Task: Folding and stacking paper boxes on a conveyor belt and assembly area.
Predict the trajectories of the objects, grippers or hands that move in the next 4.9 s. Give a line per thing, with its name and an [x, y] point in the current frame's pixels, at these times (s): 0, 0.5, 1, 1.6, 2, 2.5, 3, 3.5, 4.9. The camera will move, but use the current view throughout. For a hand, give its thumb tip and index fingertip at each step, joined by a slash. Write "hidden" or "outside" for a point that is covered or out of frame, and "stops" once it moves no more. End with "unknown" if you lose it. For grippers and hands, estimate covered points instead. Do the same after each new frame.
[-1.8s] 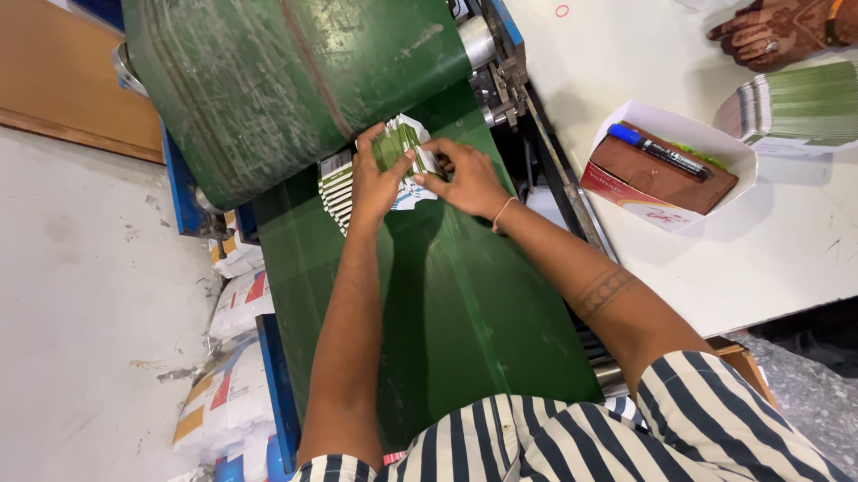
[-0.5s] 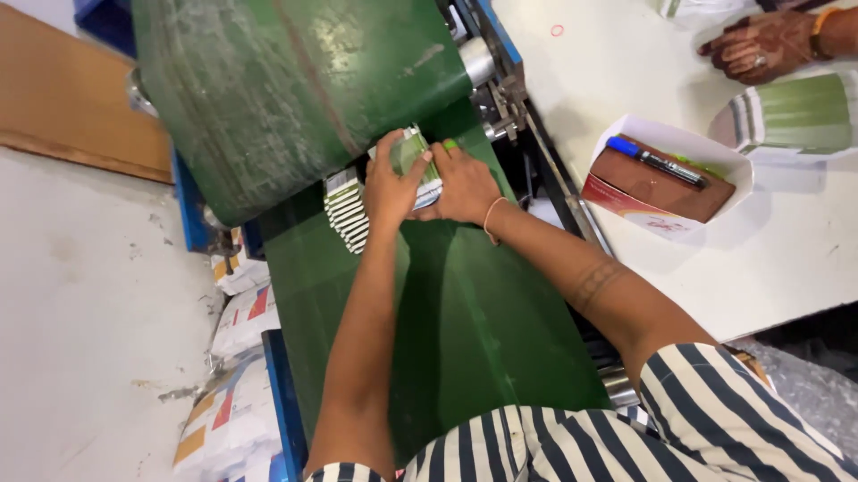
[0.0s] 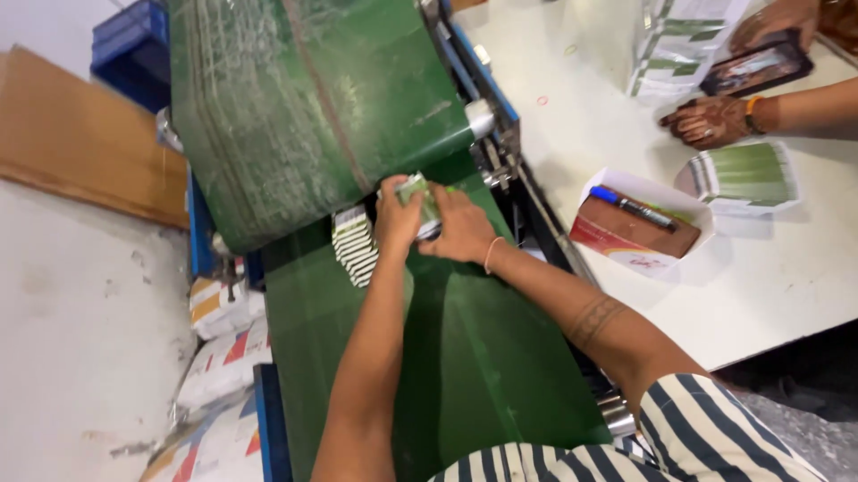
thick stack of green-and-white flat cartons: [418, 208] [412, 214] [416, 210] [416, 208] [485, 267] [794, 266] [763, 263] [761, 257] hidden
thin stack of green-and-white flat cartons: [354, 246] [354, 246] [354, 246] [354, 246] [354, 246] [354, 246] [354, 246] [354, 246] [356, 274]
left hand: [424, 195]/[401, 181] [428, 193]/[393, 185] [420, 188]/[400, 184] [417, 203]/[398, 183] [439, 274]/[422, 251] [451, 287]/[450, 279] [448, 293]/[448, 286] [445, 302]/[443, 297] [384, 318]/[324, 298]
right hand: [421, 249]/[430, 184] [414, 250]/[431, 192] [414, 249]/[427, 196] [423, 228]/[440, 191] [486, 280]/[515, 233] [748, 284]/[852, 283] [729, 263]/[792, 260] [732, 259]/[760, 270] [348, 276]/[340, 242]

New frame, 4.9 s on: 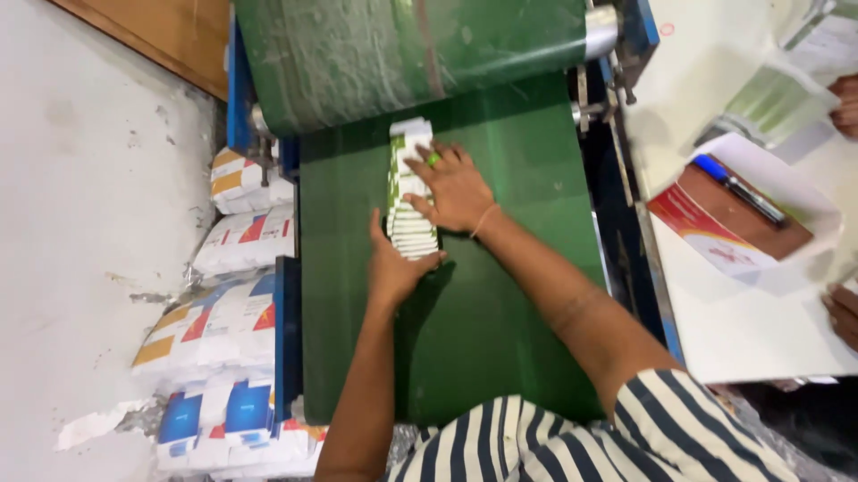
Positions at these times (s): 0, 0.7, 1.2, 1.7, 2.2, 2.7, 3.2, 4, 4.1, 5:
thin stack of green-and-white flat cartons: [412, 194] [439, 226] [492, 246] [474, 301] [499, 351] [526, 383] [528, 399] [536, 390] [536, 399] [537, 378]
left hand: [436, 251]/[372, 212] [431, 242]/[427, 202] [489, 270]/[485, 218] [485, 307]/[465, 245] [492, 349]/[528, 313] [512, 367]/[521, 357] [513, 383]/[527, 377] [516, 377]/[529, 366] [517, 387]/[533, 372] [503, 350]/[528, 339]
right hand: [408, 197]/[407, 154] [462, 218]/[475, 160] [499, 267]/[491, 228] [494, 302]/[485, 297] [513, 344]/[497, 345] [544, 375]/[515, 370] [547, 390]/[515, 381] [554, 383]/[524, 374] [555, 387]/[524, 376] [556, 378]/[527, 375]

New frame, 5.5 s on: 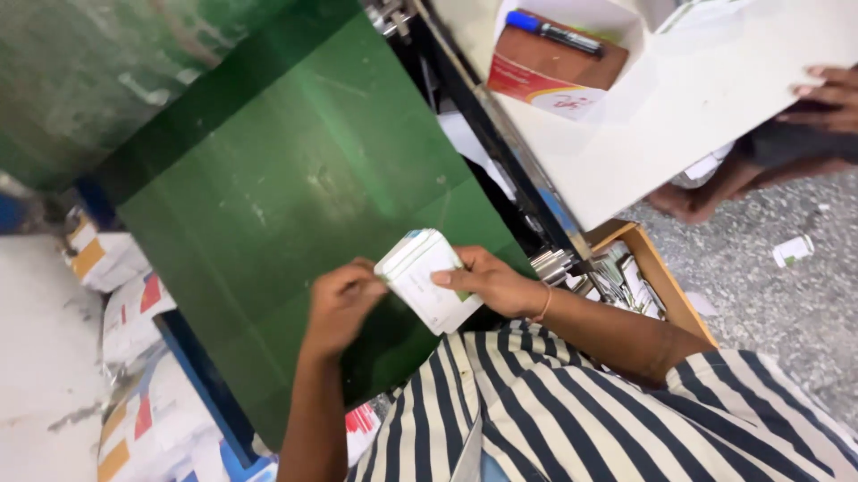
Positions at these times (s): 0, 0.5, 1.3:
thin stack of green-and-white flat cartons: [429, 280] [427, 294] [413, 289]
left hand: [355, 280]/[355, 279] [400, 292]/[394, 264] [404, 282]/[406, 269]
right hand: [440, 279]/[423, 277] [436, 298]/[427, 290] [427, 293]/[425, 277]

